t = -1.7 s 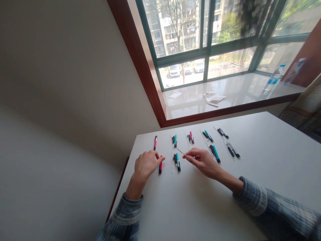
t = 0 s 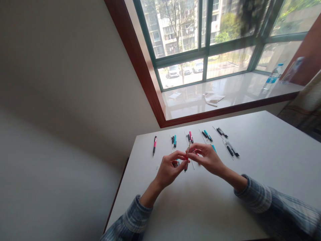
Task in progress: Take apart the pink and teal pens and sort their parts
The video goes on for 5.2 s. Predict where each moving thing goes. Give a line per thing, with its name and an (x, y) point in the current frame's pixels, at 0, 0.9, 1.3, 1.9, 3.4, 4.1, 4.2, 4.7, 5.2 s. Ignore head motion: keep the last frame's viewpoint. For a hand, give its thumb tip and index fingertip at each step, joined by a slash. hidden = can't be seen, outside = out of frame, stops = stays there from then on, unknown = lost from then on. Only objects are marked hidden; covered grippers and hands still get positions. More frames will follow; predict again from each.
pink pen barrel: (187, 163) (163, 150) (148, 168) (163, 159) (175, 160) (181, 160) stops
thin ink refill: (189, 149) (194, 141) (192, 148) (190, 146) (200, 149) (202, 148) (202, 148) stops
left hand: (190, 161)/(190, 158) (168, 150)/(170, 154) (157, 168)/(154, 169) (174, 158)/(172, 162) (186, 158)/(185, 159) (188, 161)/(188, 164) (189, 161)/(187, 166) (187, 158)/(187, 160) (186, 159)/(186, 162)
right hand: (187, 155)/(186, 155) (191, 148)/(192, 148) (192, 148)/(191, 151) (193, 151)/(192, 154) (187, 154)/(186, 155) (188, 153)/(186, 153) (187, 154)/(186, 154) stops

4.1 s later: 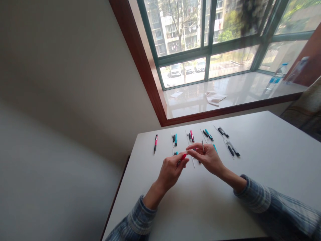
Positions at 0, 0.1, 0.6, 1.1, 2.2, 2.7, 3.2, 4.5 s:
pink pen barrel: (182, 158) (183, 158) (180, 157) (181, 157) (186, 160) (189, 163) (187, 163) (190, 155)
thin ink refill: (203, 147) (203, 147) (202, 148) (201, 149) (197, 141) (193, 147) (188, 151) (192, 143)
left hand: (188, 159)/(189, 163) (189, 159)/(187, 164) (187, 157)/(187, 158) (187, 157)/(187, 160) (191, 161)/(196, 163) (194, 164)/(196, 167) (191, 161)/(194, 163) (184, 158)/(185, 151)
right hand: (188, 151)/(187, 152) (188, 152)/(187, 153) (188, 153)/(187, 152) (187, 154)/(186, 153) (198, 142)/(192, 147) (193, 147)/(186, 149) (187, 159)/(180, 155) (191, 150)/(188, 148)

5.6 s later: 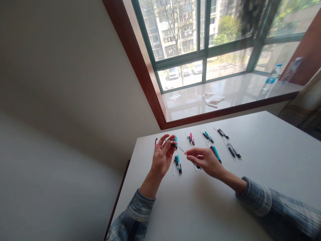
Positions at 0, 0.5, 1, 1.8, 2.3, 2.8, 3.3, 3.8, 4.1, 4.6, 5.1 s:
black grip section of pink pen: (174, 145) (174, 146) (182, 151) stops
left hand: (171, 141)/(169, 136) (172, 141)/(170, 134) (181, 147)/(178, 135) (187, 150)/(184, 139) (184, 150)/(181, 138) (184, 149)/(180, 137) stops
right hand: (187, 157)/(184, 156) (186, 159)/(183, 158) (187, 158)/(184, 157) (187, 158)/(190, 159) (188, 156)/(186, 154) (188, 156)/(187, 160) (187, 156)/(186, 160) (188, 155)/(188, 164) (187, 159)/(188, 160) (188, 156)/(189, 164) (187, 157)/(187, 162)

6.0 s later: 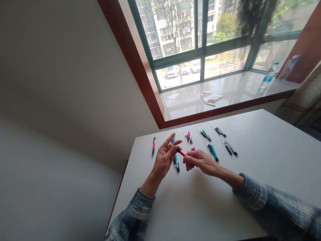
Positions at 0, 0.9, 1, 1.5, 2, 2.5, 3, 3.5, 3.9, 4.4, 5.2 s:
pink pen barrel: (186, 157) (179, 156) (180, 160) (177, 159) (179, 152) (165, 144) (155, 147) (153, 147) (151, 146) stops
black grip section of pink pen: (178, 149) (172, 145) (172, 147) (172, 147) (169, 152) (171, 135) (155, 140) (153, 140) (151, 140) (151, 138) (153, 138)
left hand: (177, 146)/(175, 134) (169, 141)/(172, 139) (169, 141)/(171, 140) (172, 142)/(175, 141) (175, 149)/(178, 146) (167, 147)/(169, 140) (156, 147)/(157, 148) (154, 148)/(156, 147) (153, 147)/(154, 148) (151, 148)/(154, 145) (152, 146)/(151, 140)
right hand: (184, 157)/(185, 166) (181, 168)/(177, 146) (180, 176)/(172, 154) (176, 178)/(176, 175) (186, 148)/(181, 154) (184, 150)/(181, 145) (178, 162)/(175, 163) (178, 166)/(174, 170) (179, 168)/(175, 172) (180, 171)/(175, 174) (180, 172)/(176, 177)

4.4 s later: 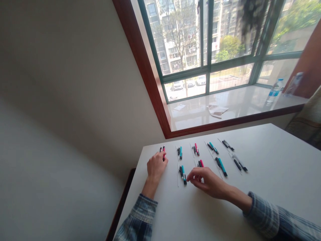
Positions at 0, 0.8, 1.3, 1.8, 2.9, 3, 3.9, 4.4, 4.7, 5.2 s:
left hand: (164, 158)/(166, 155) (165, 155)/(163, 150) (163, 155)/(164, 150) (164, 155)/(164, 150) (171, 157)/(175, 155) (170, 156)/(174, 155) (172, 159)/(176, 156) (171, 157)/(174, 155) (173, 155)/(173, 153) (174, 155)/(174, 157)
right hand: (192, 180)/(188, 183) (192, 182)/(188, 186) (193, 182)/(188, 186) (194, 183)/(189, 186) (182, 150)/(180, 151) (180, 151)/(182, 152) (175, 149)/(174, 147) (175, 150)/(175, 151) (178, 144)/(178, 145) (177, 145)/(178, 146)

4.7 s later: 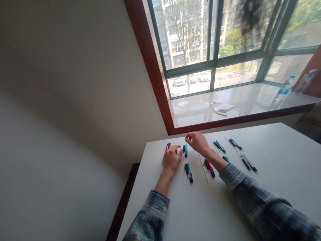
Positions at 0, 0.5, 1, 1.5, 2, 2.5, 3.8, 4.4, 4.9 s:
black grip section of teal pen: (184, 149) (183, 148) (182, 143) (181, 144) (180, 142) (180, 142) stops

